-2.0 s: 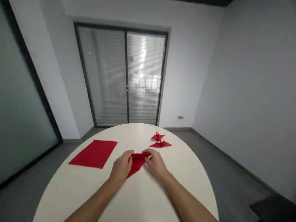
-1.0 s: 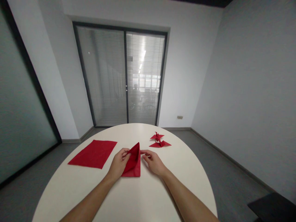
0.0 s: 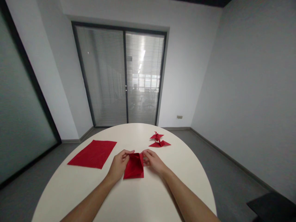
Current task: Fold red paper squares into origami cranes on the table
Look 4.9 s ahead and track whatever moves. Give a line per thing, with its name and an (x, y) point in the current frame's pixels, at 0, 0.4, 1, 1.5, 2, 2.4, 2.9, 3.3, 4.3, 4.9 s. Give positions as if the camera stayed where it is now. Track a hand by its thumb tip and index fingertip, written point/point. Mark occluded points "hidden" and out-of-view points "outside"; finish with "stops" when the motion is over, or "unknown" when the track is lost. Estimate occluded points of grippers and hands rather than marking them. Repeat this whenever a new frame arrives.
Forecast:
partly folded red origami paper: (135, 166) (138, 166) (139, 164) (139, 164) (143, 163) (137, 160) stops
left hand: (131, 154)/(133, 154) (132, 155)/(133, 156) (134, 154)/(132, 153) (134, 155)/(132, 155) (138, 167)/(142, 163) (129, 163)/(135, 158) (138, 168)/(140, 159) (137, 168)/(138, 159) (134, 167)/(136, 159) (134, 167)/(136, 164)
right hand: (143, 151)/(142, 155) (142, 154)/(143, 153) (141, 154)/(141, 151) (141, 154)/(142, 151) (148, 155)/(146, 150) (137, 168)/(135, 157) (135, 172)/(138, 156) (136, 174)/(139, 156) unknown

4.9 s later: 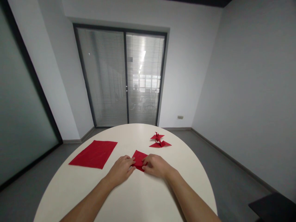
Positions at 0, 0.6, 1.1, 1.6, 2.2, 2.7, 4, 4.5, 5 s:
left hand: (134, 166)/(137, 164) (133, 162)/(135, 162) (134, 168)/(139, 165) (135, 168)/(142, 167) (135, 173)/(141, 165) (135, 170)/(137, 161) (136, 167)/(137, 159) (135, 173)/(139, 160) (134, 173)/(137, 164)
right hand: (144, 168)/(143, 167) (145, 161)/(143, 158) (146, 159)/(143, 157) (140, 165)/(140, 161) (140, 176)/(136, 161) (141, 176)/(140, 175) (142, 166)/(138, 168) (142, 167)/(140, 165) (144, 163)/(143, 166)

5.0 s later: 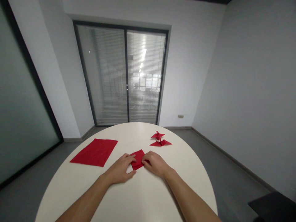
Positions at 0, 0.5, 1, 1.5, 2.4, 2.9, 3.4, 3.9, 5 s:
left hand: (134, 172)/(138, 163) (133, 171)/(138, 163) (133, 158)/(136, 158) (133, 161)/(134, 160) (133, 163)/(138, 160) (132, 162)/(135, 160) (137, 164)/(139, 160) (142, 169)/(139, 159) (137, 167)/(141, 162)
right hand: (144, 161)/(143, 165) (144, 162)/(143, 163) (144, 161)/(142, 162) (144, 161)/(142, 161) (142, 165)/(141, 166) (144, 166)/(144, 171) (146, 171)/(145, 175) (146, 166)/(142, 163) (148, 160)/(146, 159)

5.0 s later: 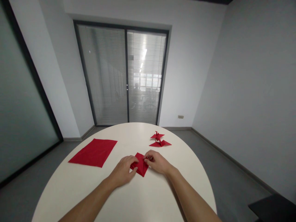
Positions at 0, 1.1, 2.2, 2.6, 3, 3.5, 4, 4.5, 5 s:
partly folded red origami paper: (141, 165) (141, 164) (139, 166) (138, 166) (138, 165) (139, 169) (140, 171) (140, 171) (138, 166)
left hand: (135, 168)/(139, 163) (134, 159)/(135, 159) (134, 154)/(135, 159) (134, 156)/(134, 157) (134, 156)/(136, 156) (134, 155)/(138, 158) (136, 160)/(138, 159) (136, 160)/(137, 161) (133, 157)/(134, 159)
right hand: (147, 161)/(145, 160) (144, 154)/(145, 157) (142, 155)/(143, 155) (138, 157)/(140, 152) (134, 166)/(138, 150) (140, 155)/(138, 154) (141, 152)/(139, 152) (139, 153)/(139, 152) (137, 171)/(140, 145)

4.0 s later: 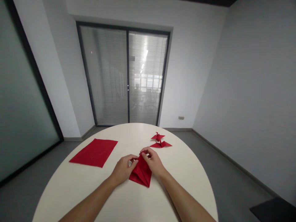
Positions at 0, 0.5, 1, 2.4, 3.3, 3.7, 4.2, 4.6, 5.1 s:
partly folded red origami paper: (141, 171) (141, 172) (139, 166) (139, 169) (134, 170) (134, 170) (137, 163) (137, 159) (138, 158)
left hand: (137, 161)/(139, 160) (137, 160)/(138, 162) (134, 157)/(135, 159) (136, 157)/(136, 160) (130, 149)/(129, 152) (127, 152)/(130, 149) (133, 162)/(137, 157) (134, 164)/(138, 158) (133, 162)/(138, 153)
right hand: (142, 153)/(141, 153) (140, 154)/(140, 152) (138, 172)/(142, 145) (141, 157)/(142, 159) (133, 173)/(135, 161) (135, 168)/(137, 161) (134, 172)/(137, 156) (137, 169)/(137, 156) (133, 178)/(134, 159)

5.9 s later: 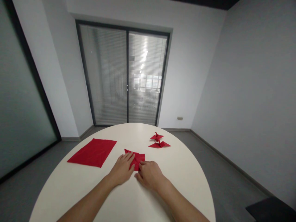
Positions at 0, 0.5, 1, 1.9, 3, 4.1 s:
left hand: (134, 165)/(136, 155) (135, 171)/(136, 158) (133, 161)/(135, 161) (137, 155)/(134, 155) (140, 168)/(141, 158) (134, 170)/(139, 160)
right hand: (137, 173)/(140, 172) (139, 168)/(136, 165) (144, 158)/(143, 160) (148, 155)/(150, 159) (146, 157)/(146, 153) (142, 166)/(139, 160)

